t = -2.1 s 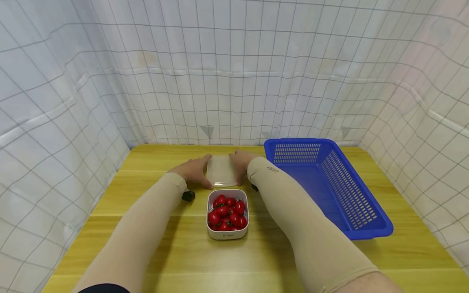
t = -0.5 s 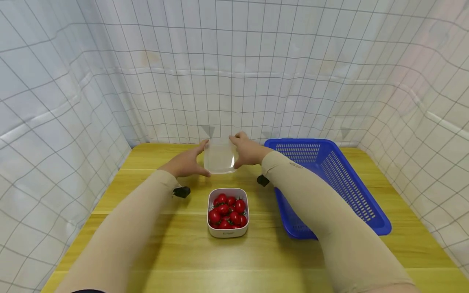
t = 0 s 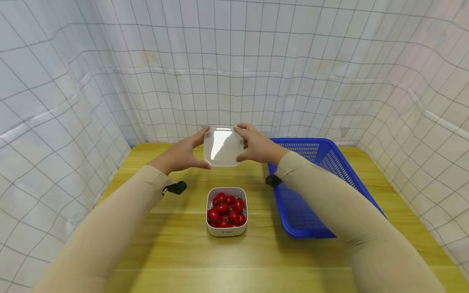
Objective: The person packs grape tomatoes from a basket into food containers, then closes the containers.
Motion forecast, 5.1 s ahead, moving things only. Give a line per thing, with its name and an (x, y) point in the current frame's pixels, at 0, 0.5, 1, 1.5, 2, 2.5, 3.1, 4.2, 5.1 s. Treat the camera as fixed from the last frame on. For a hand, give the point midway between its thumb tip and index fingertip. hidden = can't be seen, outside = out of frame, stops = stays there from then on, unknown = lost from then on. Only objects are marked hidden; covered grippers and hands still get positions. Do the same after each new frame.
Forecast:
translucent plastic lid: (224, 146) (227, 156) (227, 163) (227, 165) (227, 169) (229, 175) (229, 176) (227, 172) (227, 185)
left hand: (204, 147) (206, 155) (206, 157) (205, 157) (206, 157) (207, 160) (208, 165) (205, 168) (205, 188)
right hand: (227, 143) (231, 153) (232, 158) (233, 157) (233, 154) (233, 159) (233, 163) (231, 165) (232, 184)

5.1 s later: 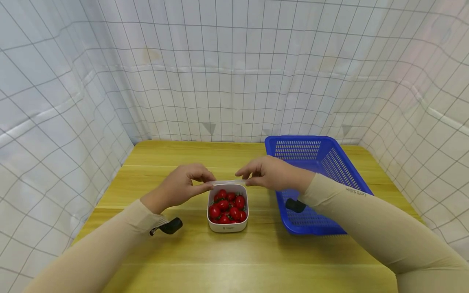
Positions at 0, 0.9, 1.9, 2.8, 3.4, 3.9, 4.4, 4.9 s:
translucent plastic lid: (228, 182) (228, 193) (229, 199) (229, 200) (228, 203) (226, 202) stops
left hand: (207, 185) (207, 203) (206, 215) (215, 199) (215, 205) (211, 203) (209, 199) (207, 199)
right hand: (233, 181) (236, 194) (235, 203) (234, 196) (235, 198) (231, 201) stops

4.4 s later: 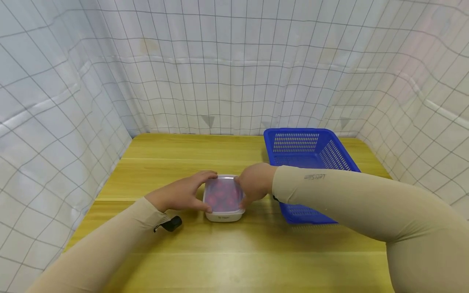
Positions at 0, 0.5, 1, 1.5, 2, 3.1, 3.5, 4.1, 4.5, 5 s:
left hand: (209, 192) (206, 192) (205, 192) (204, 193) (204, 192) (202, 192) (202, 192) (202, 192) (201, 194) (199, 197)
right hand: (230, 194) (228, 192) (226, 192) (225, 192) (224, 192) (226, 193) (225, 193) (233, 201) (236, 201) (238, 203)

